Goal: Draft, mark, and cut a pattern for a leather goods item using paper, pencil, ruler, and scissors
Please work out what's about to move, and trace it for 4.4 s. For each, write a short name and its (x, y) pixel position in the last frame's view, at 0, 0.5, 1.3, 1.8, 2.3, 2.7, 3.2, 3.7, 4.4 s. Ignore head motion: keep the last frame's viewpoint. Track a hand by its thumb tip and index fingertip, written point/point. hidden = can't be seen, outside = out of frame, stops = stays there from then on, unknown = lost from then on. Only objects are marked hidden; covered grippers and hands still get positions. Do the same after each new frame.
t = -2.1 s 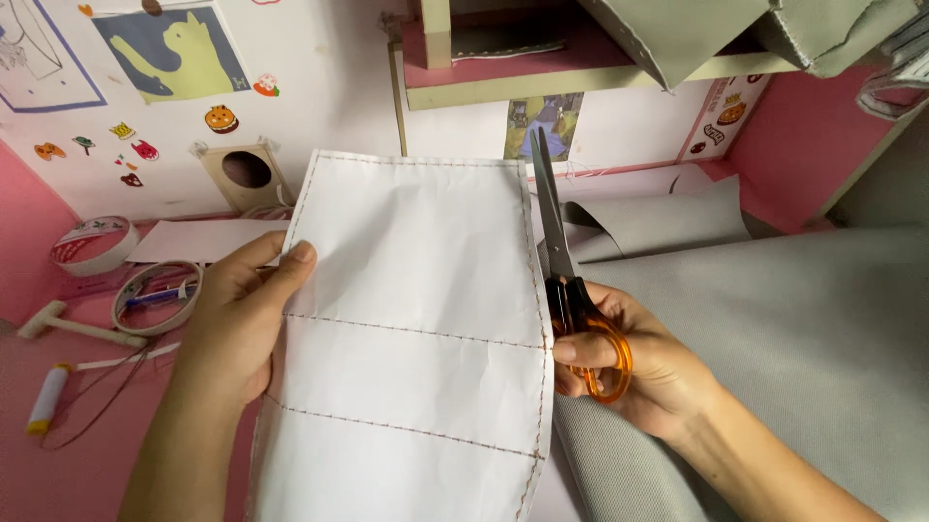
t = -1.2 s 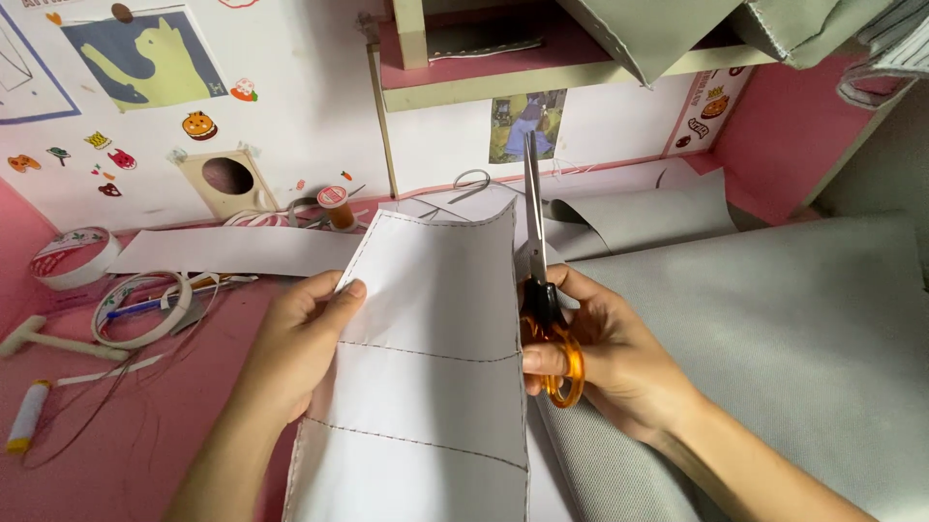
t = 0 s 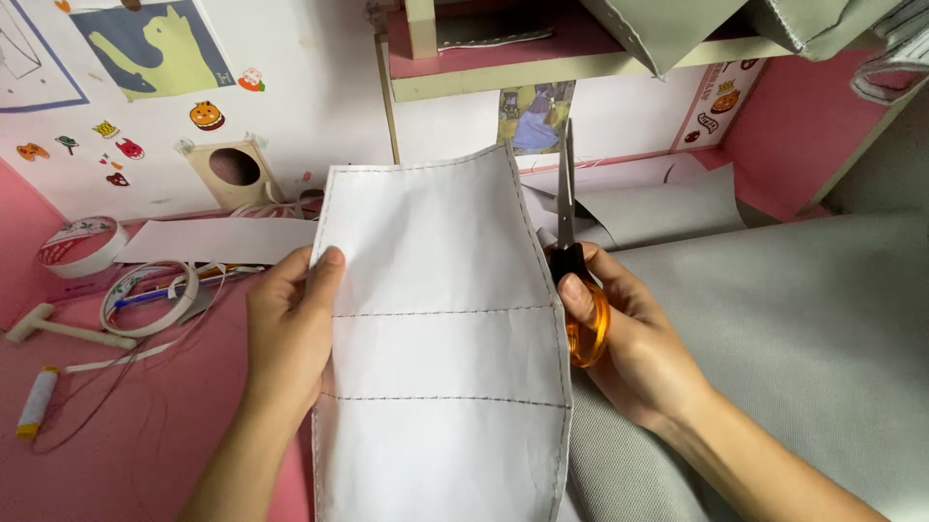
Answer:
white stitched pattern panel: (438, 355) (436, 348) (417, 346) (392, 384) (395, 383) (395, 383) (385, 392) (388, 384) (385, 384)
orange-handled scissors: (568, 258) (594, 250) (576, 251) (575, 250) (581, 246) (572, 250) stops
left hand: (333, 253)/(344, 279) (310, 240)/(296, 295) (304, 258)/(279, 303) (514, 395)/(505, 362) (523, 390)/(516, 406) (527, 391)/(528, 386) (507, 409)/(500, 427) (523, 426)/(513, 408) (542, 441)/(524, 417)
right hand: (567, 288)/(564, 267) (565, 305)/(557, 247) (552, 276)/(561, 264) (557, 272)/(566, 257) (565, 271)/(572, 252) (560, 280)/(566, 253) (551, 282)/(566, 252) (558, 282)/(564, 255) (553, 283)/(560, 256)

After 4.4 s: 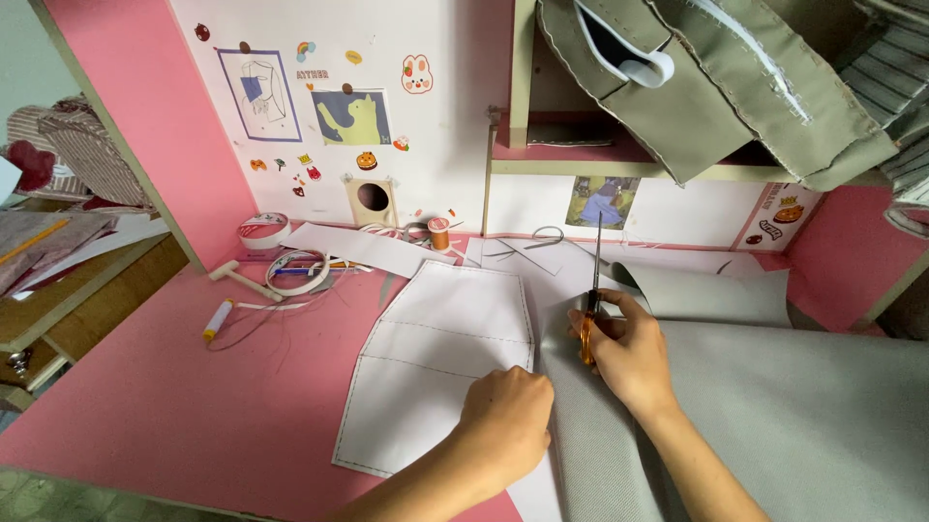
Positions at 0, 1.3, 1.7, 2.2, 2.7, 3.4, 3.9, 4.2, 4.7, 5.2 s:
white stitched pattern panel: (436, 370) (444, 376) (444, 376) (444, 376) (444, 376) (444, 376) (449, 370) (449, 364) (427, 385) (423, 389)
orange-handled scissors: (594, 297) (506, 347) (390, 327) (281, 366) (276, 354) stops
rectangular strip, white with gray back: (366, 249) (366, 249) (366, 249) (366, 249) (366, 241) (304, 235) (309, 199) (320, 196) (407, 239) (420, 238)
large gray leather sheet: (755, 421) (755, 421) (755, 421) (696, 397) (720, 390) (709, 389) stops
left hand: (541, 435)/(531, 413) (454, 348)/(469, 347) (382, 323)/(406, 330) (291, 311)/(276, 332) (379, 238)/(376, 242) (302, 236)/(247, 172) (338, 249)/(343, 229) (323, 226)/(314, 213) (401, 255)/(401, 234) (410, 251)/(420, 222)
right hand: (573, 314)/(585, 298) (495, 391)/(499, 332) (504, 371)/(499, 332) (565, 349)/(581, 325) (553, 341)/(558, 338) (516, 343)/(540, 296) (487, 339)/(507, 327) (489, 324)/(499, 303) (473, 371)/(481, 326) (469, 371)/(495, 316)

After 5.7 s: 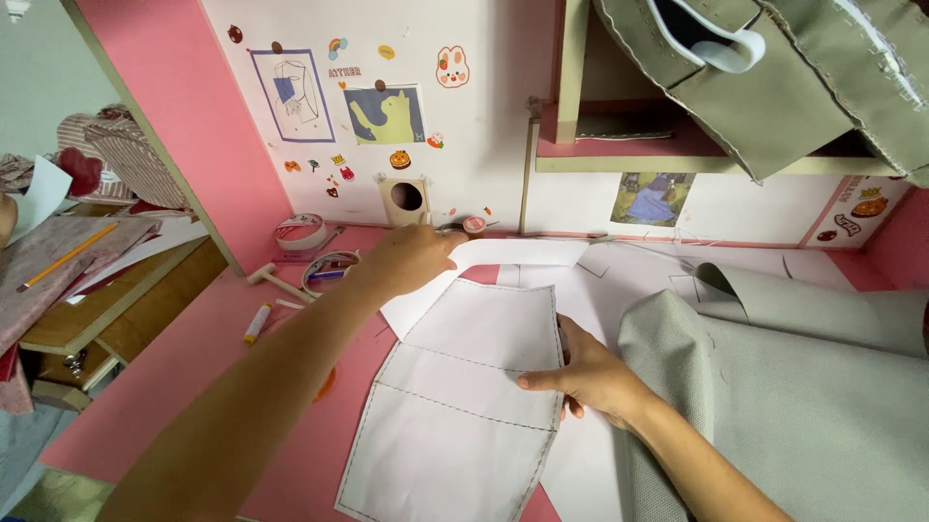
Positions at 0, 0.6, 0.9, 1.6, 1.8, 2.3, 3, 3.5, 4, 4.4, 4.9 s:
white stitched pattern panel: (462, 399) (462, 403) (463, 404) (466, 392) (462, 402) (454, 404) (444, 388) stops
rectangular strip, white with gray back: (467, 255) (472, 258) (472, 259) (417, 230) (389, 288) (330, 289) (492, 325) (482, 354) (479, 325) (480, 308) (482, 310)
left hand: (449, 270)/(454, 241) (453, 272)/(454, 249) (451, 273)/(454, 249) (407, 250)/(393, 227) (359, 287)/(348, 276) (309, 320)/(314, 320) (484, 307)/(496, 298) (443, 311)/(481, 300) (462, 293)/(462, 284) (445, 286)/(448, 297) (447, 292)/(451, 297)
right hand: (516, 385)/(541, 324) (514, 385)/(538, 326) (513, 381)/(538, 327) (535, 344)/(530, 312) (535, 351)/(527, 316) (520, 349)/(516, 311) (519, 342)/(509, 323) (526, 341)/(510, 321) (505, 354)/(502, 326) (543, 320)/(545, 297) (550, 317)/(546, 302)

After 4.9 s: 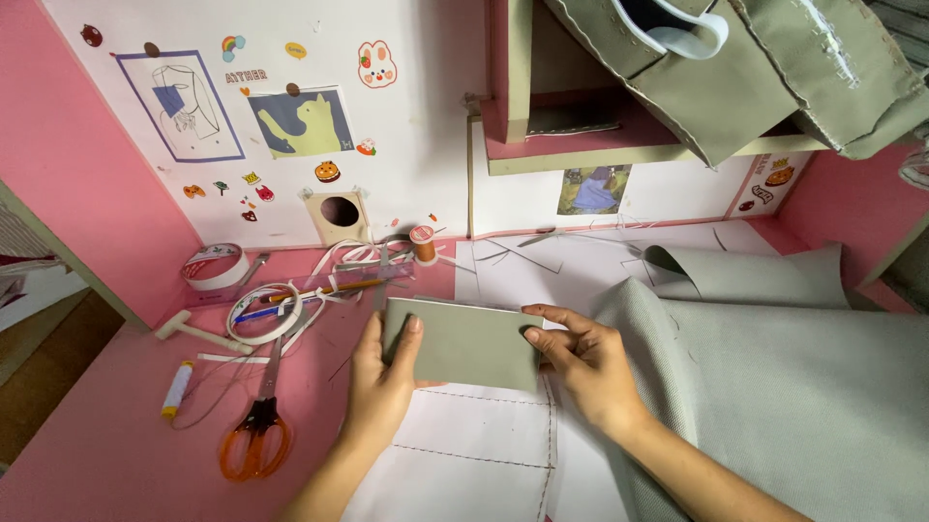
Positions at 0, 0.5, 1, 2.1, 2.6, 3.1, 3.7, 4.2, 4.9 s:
rectangular strip, white with gray back: (464, 344) (465, 344) (467, 342) (469, 343) (469, 345) (468, 348) (481, 334) (483, 334) (453, 342)
left hand: (414, 323)/(418, 327) (406, 317)/(425, 316) (382, 312)/(413, 312) (392, 316)/(407, 326) (394, 323)/(409, 327) (391, 318)/(403, 327) (409, 326)/(405, 319) (406, 321)/(406, 321) (384, 309)/(388, 290)
right hand: (530, 332)/(521, 316) (532, 333)/(527, 307) (533, 328)/(527, 317) (535, 330)/(528, 319) (541, 334)/(532, 326) (544, 333)/(532, 322) (553, 319)/(542, 307) (553, 315)/(542, 303) (485, 297)/(458, 286)

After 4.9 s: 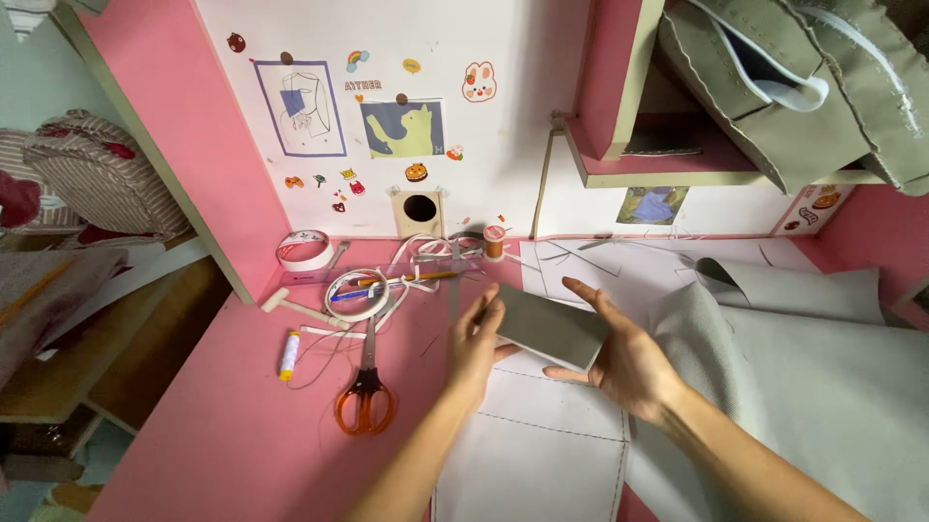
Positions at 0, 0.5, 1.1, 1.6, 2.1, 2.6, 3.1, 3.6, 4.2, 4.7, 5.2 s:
rectangular strip, white with gray back: (549, 329) (577, 321) (552, 326) (545, 341) (547, 344) (548, 393) stops
translucent purple ruler: (443, 267) (443, 267) (443, 267) (443, 267) (443, 267) (455, 260) (458, 246) (525, 197) (541, 406) (551, 414) (551, 414)
yellow pencil: (414, 278) (414, 278) (414, 278) (414, 278) (424, 269) (436, 258) (451, 246) (553, 179) (490, 297) (670, 314) (829, 469)
thin curled white paper scrap: hidden hidden hidden hidden hidden hidden hidden (547, 382) (464, 421) (464, 421) (507, 389)
left hand: (497, 297)/(492, 281) (542, 322)/(506, 284) (537, 348)/(517, 277) (540, 344)/(504, 285) (475, 313)/(458, 284) (436, 266)/(449, 261) (456, 255)/(439, 255) (536, 125)/(524, 161) (443, 203)/(450, 241) (525, 321)/(500, 304) (435, 236)/(418, 215)
right hand: (598, 292)/(561, 282) (637, 267)/(591, 270) (617, 318)/(608, 290) (624, 353)/(617, 296) (556, 380)/(559, 331) (578, 418)/(547, 378) (565, 432)/(546, 382) (583, 339)/(572, 312) (554, 365)/(554, 329) (607, 320)/(579, 301) (570, 364)/(552, 349)

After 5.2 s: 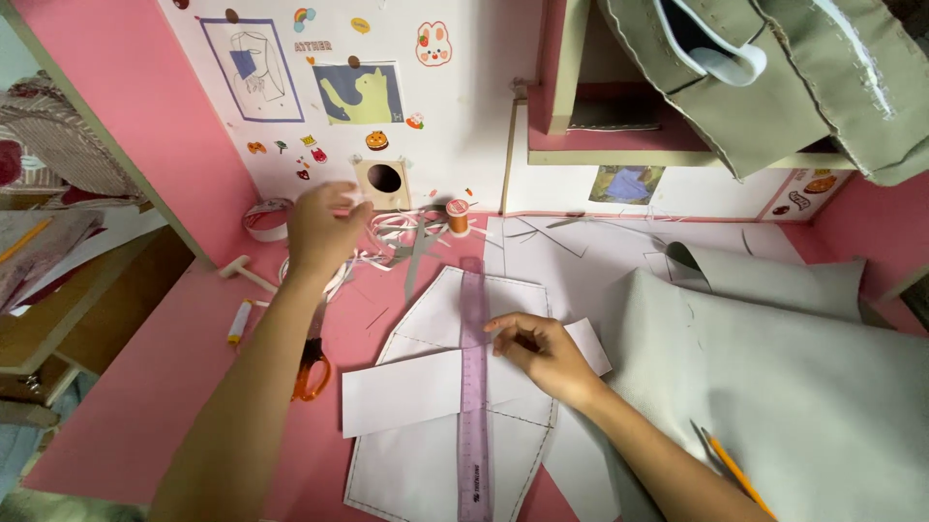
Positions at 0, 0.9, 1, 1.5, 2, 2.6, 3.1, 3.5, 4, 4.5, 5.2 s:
yellow pencil: (737, 473) (690, 260) (612, 282) (599, 322) (589, 327) (544, 331) (540, 335) (535, 363) (549, 362) (551, 353) (549, 352)
thin curled white paper scrap: (407, 373) (489, 311) (455, 311) (417, 272) hidden hidden hidden hidden hidden hidden hidden
left hand: (372, 211)/(357, 188) (622, 286)/(629, 277) (551, 296)/(563, 295) (406, 240)/(411, 239) (476, 424)/(478, 341) (477, 427)/(462, 339) stops
right hand: (500, 348)/(484, 332) (548, 307)/(532, 287) (552, 307)/(535, 267) (581, 279)/(525, 306) (531, 304)/(522, 319) (490, 324)/(493, 346) (485, 329)/(488, 346) (481, 345)/(489, 357) (490, 341)/(494, 377) (497, 341)/(496, 385) (493, 340)/(497, 387)

